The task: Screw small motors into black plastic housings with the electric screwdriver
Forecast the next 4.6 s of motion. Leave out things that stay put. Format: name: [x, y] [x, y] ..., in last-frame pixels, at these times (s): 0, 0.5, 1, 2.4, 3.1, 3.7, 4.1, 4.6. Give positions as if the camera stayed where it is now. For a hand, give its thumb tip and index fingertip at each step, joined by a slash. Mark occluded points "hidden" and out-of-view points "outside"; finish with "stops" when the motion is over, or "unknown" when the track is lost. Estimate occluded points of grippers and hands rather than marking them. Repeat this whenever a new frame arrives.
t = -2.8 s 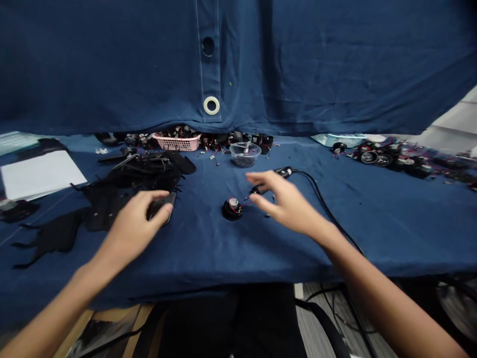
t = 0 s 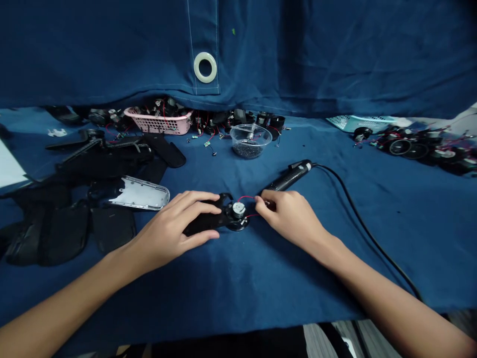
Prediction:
left hand: [217, 232]/[221, 212] [218, 240]/[225, 221] [221, 238]/[228, 219] [215, 232]/[227, 221] [213, 232]/[226, 224] stops
right hand: [258, 198]/[265, 211] [261, 197]/[264, 180] [252, 222]/[239, 199] [241, 217]/[238, 207] stops

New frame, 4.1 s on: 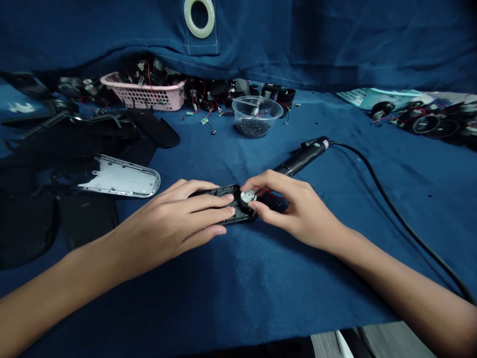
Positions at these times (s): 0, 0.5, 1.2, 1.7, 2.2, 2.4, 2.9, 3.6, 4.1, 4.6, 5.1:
left hand: [217, 230]/[233, 212] [216, 233]/[233, 214] [219, 232]/[233, 216] [223, 234]/[236, 215] [223, 233]/[236, 216] [221, 233]/[235, 216] [215, 230]/[233, 216] [206, 220]/[233, 216] [203, 220]/[233, 213] [207, 217]/[235, 213] [207, 223]/[233, 215]
right hand: [251, 205]/[244, 194] [252, 205]/[244, 194] [253, 205]/[244, 194] [253, 205]/[244, 195] [248, 221]/[234, 184] [246, 227]/[233, 187] [248, 228]/[234, 187] [247, 227]/[237, 189] [251, 220]/[238, 184] [252, 208]/[245, 193] [245, 228]/[229, 187]

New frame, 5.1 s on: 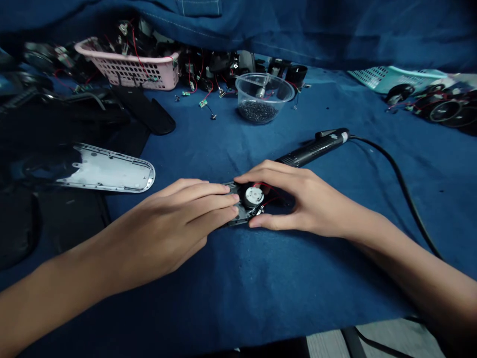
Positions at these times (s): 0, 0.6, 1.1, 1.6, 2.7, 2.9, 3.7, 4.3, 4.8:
small motor with red wires: [254, 198] [253, 196] [253, 194] [252, 196] [255, 200] [255, 200] [253, 201] [225, 195] [211, 212]
black plastic housing: [215, 206] [215, 206] [214, 205] [215, 205] [216, 204] [216, 204] [216, 207] [261, 205] [244, 219]
left hand: [209, 223]/[238, 215] [209, 223]/[240, 218] [209, 221]/[238, 216] [209, 222]/[238, 215] [211, 223]/[239, 215] [211, 222]/[239, 214] [229, 212]/[264, 207] [227, 208]/[227, 195] [222, 237]/[215, 219]
right hand: [253, 231]/[233, 183] [257, 226]/[238, 182] [253, 226]/[239, 187] [255, 227]/[239, 180] [258, 208]/[252, 189] [258, 209]/[253, 190] [297, 145]/[292, 155] unknown

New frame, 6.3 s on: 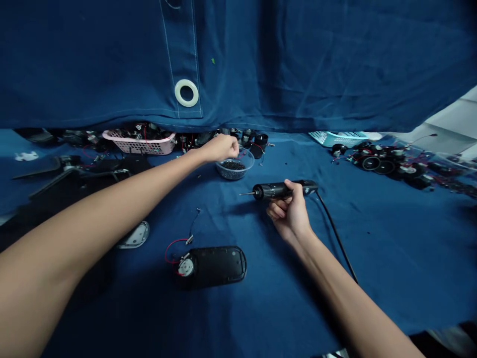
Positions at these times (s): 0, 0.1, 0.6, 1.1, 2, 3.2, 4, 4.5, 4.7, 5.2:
black corded electric screwdriver: [284, 190] [285, 191] [278, 199] [274, 201] [271, 203] [267, 206] [275, 203] [285, 202] [285, 202] [282, 204]
tiny black screw: hidden [235, 147] [225, 211] [220, 216] [216, 214] [212, 211] [215, 212] [220, 207] stops
left hand: [234, 156]/[235, 156] [232, 151]/[233, 151] [220, 217]/[217, 217] [216, 220]/[213, 222] [214, 219]/[210, 220] [208, 218]/[210, 215] [211, 219]/[212, 219] [197, 265]/[201, 232] [189, 291]/[197, 248] [193, 288]/[199, 250]
right hand: [286, 179]/[286, 198] [288, 180]/[287, 199] [281, 185]/[283, 208] [277, 187]/[276, 210] [273, 189]/[273, 210] [270, 191]/[268, 211] [275, 190]/[263, 200] [281, 189]/[277, 199] [280, 189]/[276, 199] [276, 190]/[271, 200]

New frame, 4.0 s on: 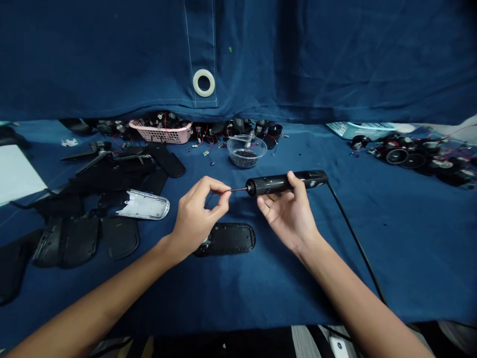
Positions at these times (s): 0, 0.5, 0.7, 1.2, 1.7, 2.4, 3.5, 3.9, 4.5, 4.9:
small motor with red wires: [204, 243] [204, 243] [202, 238] [204, 237] [204, 239] [203, 239] [202, 239] [201, 240] [217, 234] [226, 225]
black plastic housing: [224, 239] [224, 239] [223, 239] [226, 239] [225, 240] [223, 243] [223, 241] [223, 242] [239, 235] [247, 226]
black corded electric screwdriver: [285, 183] [296, 182] [296, 182] [292, 184] [283, 193] [276, 196] [276, 196] [287, 186] [306, 169] [309, 154]
tiny black screw: [229, 191] [233, 188] [234, 189] [233, 190] [232, 200] [228, 196] [228, 196] [236, 189] [250, 178] [241, 211]
left hand: [226, 194]/[227, 193] [212, 234]/[216, 207] [204, 256]/[211, 223] [207, 256]/[213, 226] [211, 262]/[215, 222] [204, 245]/[211, 234] [204, 245]/[210, 236] [204, 246]/[208, 238] [220, 240]/[224, 231] [227, 232]/[229, 223]
right hand: [287, 172]/[274, 181] [293, 171]/[288, 181] [292, 171]/[287, 181] [288, 172]/[283, 182] [274, 183]/[267, 193] [225, 269]/[215, 240] [262, 193]/[263, 204] unknown

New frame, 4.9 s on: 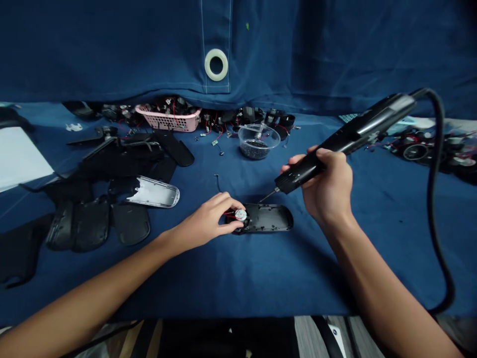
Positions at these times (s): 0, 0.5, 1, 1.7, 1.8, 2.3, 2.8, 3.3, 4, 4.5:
black corded electric screwdriver: [341, 142] [323, 145] [317, 125] [296, 158] [297, 157] [290, 151] [290, 153] [290, 154] [291, 152] [287, 150]
tiny black screw: [259, 202] [249, 218] hidden hidden hidden hidden hidden hidden hidden hidden
right hand: [317, 150]/[311, 151] [284, 165]/[288, 166] [259, 178]/[265, 169] [231, 188]/[253, 176] [234, 185]/[253, 175] [251, 176]/[254, 171] [250, 178]/[255, 173] [252, 180]/[250, 173] [251, 177]/[251, 175] [249, 178]/[247, 167]

